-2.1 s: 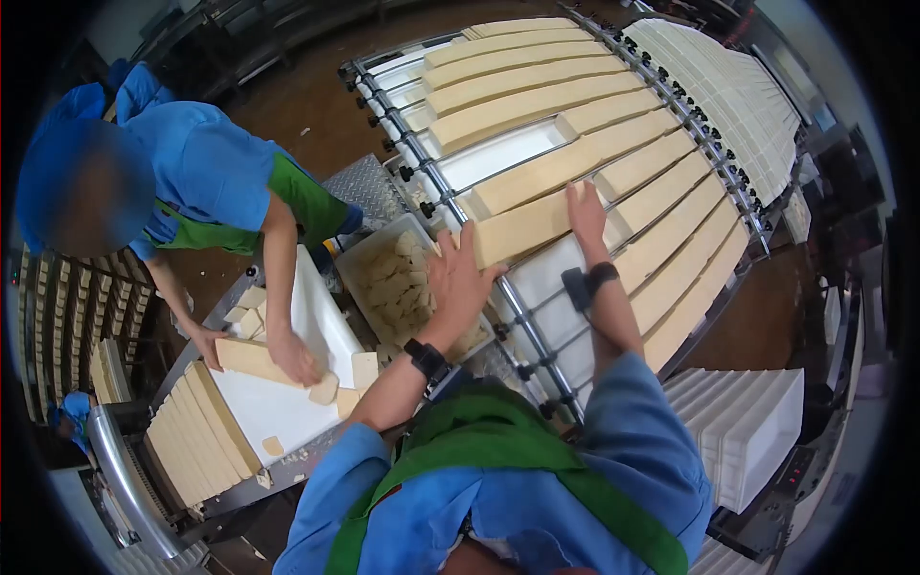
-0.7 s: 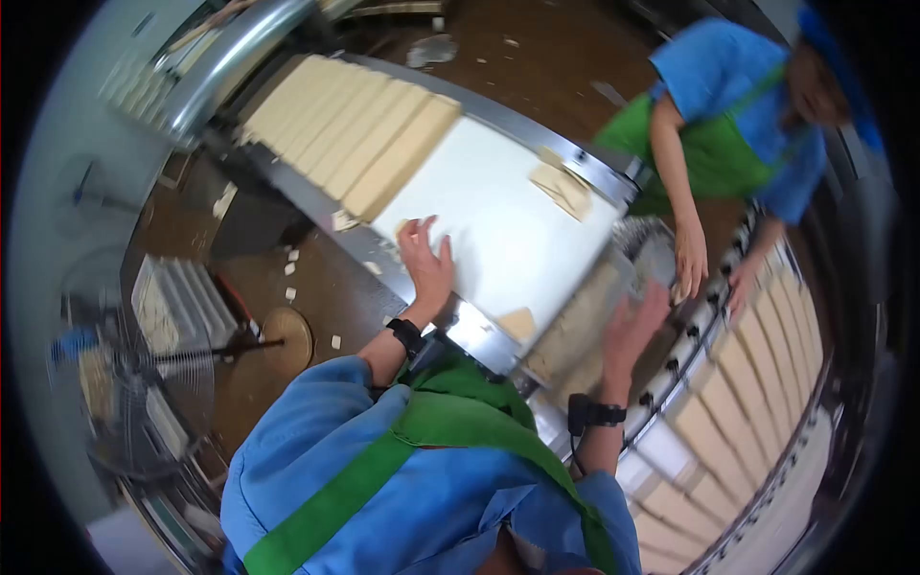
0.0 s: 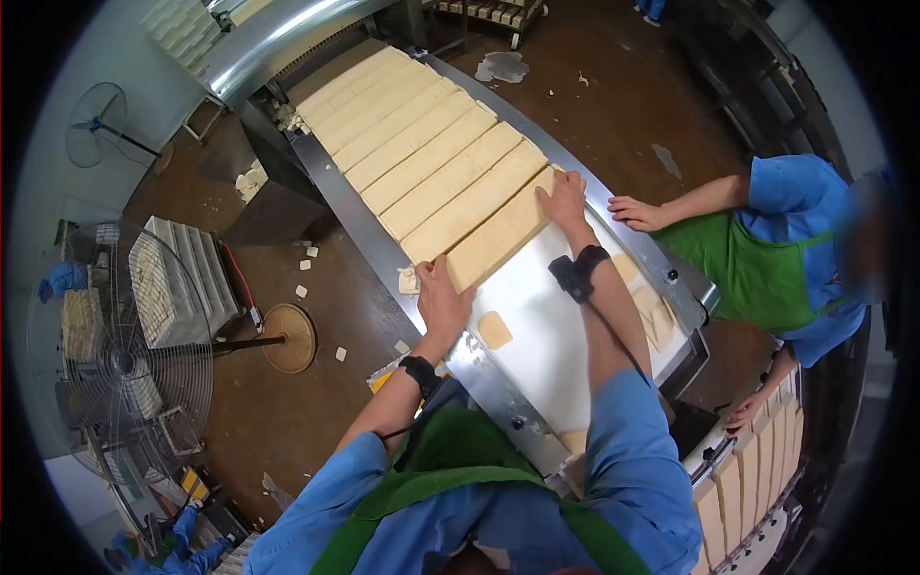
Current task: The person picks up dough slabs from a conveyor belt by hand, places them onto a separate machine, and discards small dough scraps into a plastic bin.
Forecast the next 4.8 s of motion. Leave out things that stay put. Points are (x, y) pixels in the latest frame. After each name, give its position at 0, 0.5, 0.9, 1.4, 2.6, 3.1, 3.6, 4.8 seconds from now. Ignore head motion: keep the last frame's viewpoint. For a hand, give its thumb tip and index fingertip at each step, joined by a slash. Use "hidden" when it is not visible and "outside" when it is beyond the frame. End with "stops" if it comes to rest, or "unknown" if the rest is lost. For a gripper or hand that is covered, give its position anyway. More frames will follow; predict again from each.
long dough slab: (500, 233) (557, 298) (591, 358) (665, 529) (664, 556) stops
long dough slab: hidden hidden hidden hidden (490, 224) (490, 224) (490, 224) (560, 301)
left hand: (470, 291)/(442, 256) (509, 325)/(501, 276) (525, 358)/(544, 317) (646, 533)/(683, 519) (654, 540)/(686, 527) (661, 476)/(682, 458) (452, 297)/(416, 272) (498, 317)/(499, 268)
right hand: (536, 189)/(558, 171) (611, 285)/(637, 284) (632, 371)/(653, 377) (691, 555)/(689, 559) (653, 539)/(672, 543) (669, 530)/(690, 534) (587, 321)/(607, 294) (613, 303)/(643, 309)

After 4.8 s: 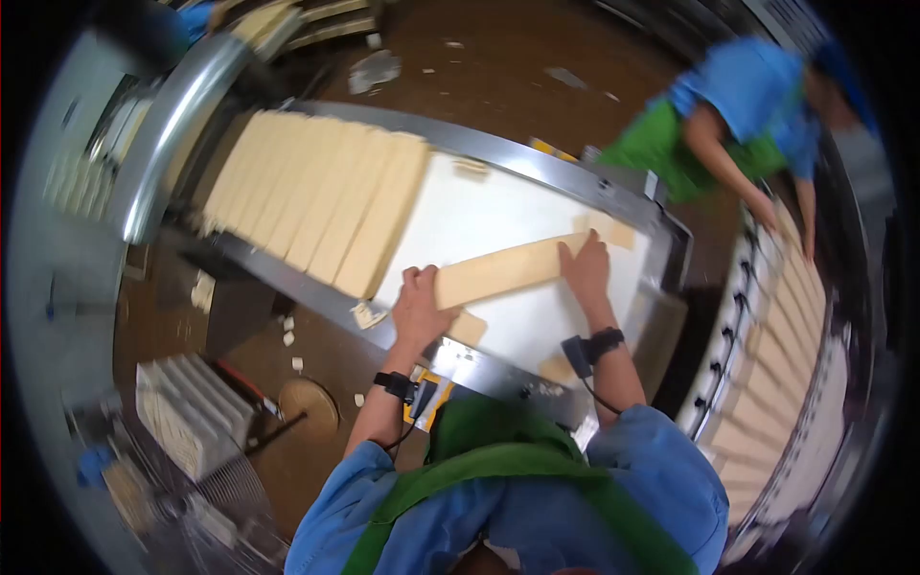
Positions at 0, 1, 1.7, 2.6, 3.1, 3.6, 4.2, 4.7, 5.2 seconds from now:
long dough slab: (506, 269) (687, 457) (700, 466) (694, 459) (697, 458) (694, 456) (702, 460) stops
short dough block: hidden hidden hidden hidden hidden hidden (702, 519) (665, 523) (672, 523)
thin dough scrap: hidden hidden hidden (661, 476) (661, 478) (659, 472) (679, 473) (689, 477) (661, 426)
left hand: (455, 312)/(433, 269) (673, 485)/(704, 458) (697, 480)/(715, 459) (667, 474)/(681, 464) (670, 475)/(680, 469) (666, 472)/(681, 461) (681, 474)/(695, 462) (690, 478)/(692, 476) (659, 431)/(675, 410)
right hand: (558, 244)/(591, 235) (730, 472)/(730, 473) (702, 480)/(715, 478) (679, 474)/(708, 477) (686, 470)/(712, 476) (681, 467)/(708, 473) (694, 518)/(716, 524) (651, 525)/(681, 525) (659, 526)/(680, 525)

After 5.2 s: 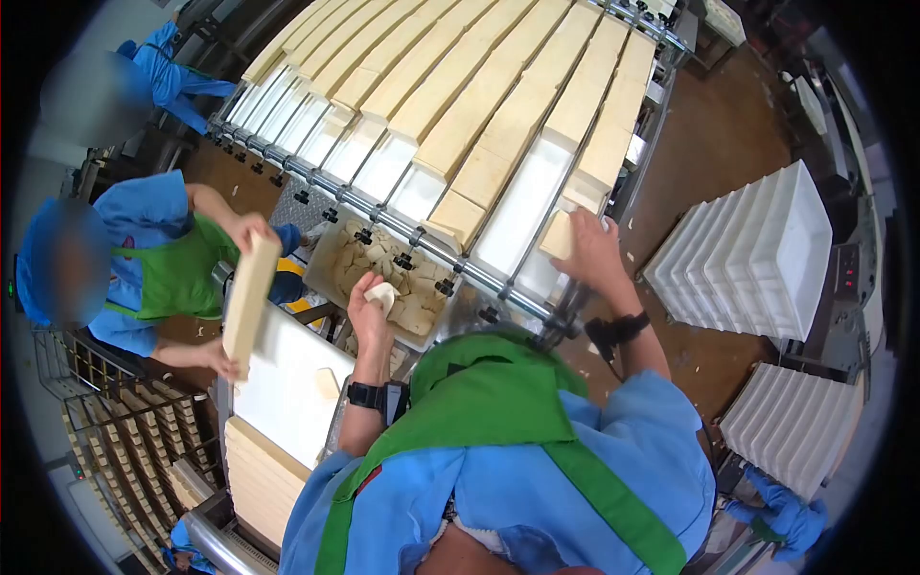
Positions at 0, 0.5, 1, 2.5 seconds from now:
short dough block: (563, 234) (576, 204) (578, 197) (542, 272)
thin dough scrap: (381, 296) (400, 312) (416, 336) (525, 233)
left hand: (381, 303)/(369, 273) (401, 320)/(391, 292) (414, 343)/(412, 316) (499, 225)/(503, 226)
right hand: (558, 261)/(573, 217) (573, 229)/(589, 189) (572, 220)/(591, 178) (554, 277)/(539, 259)

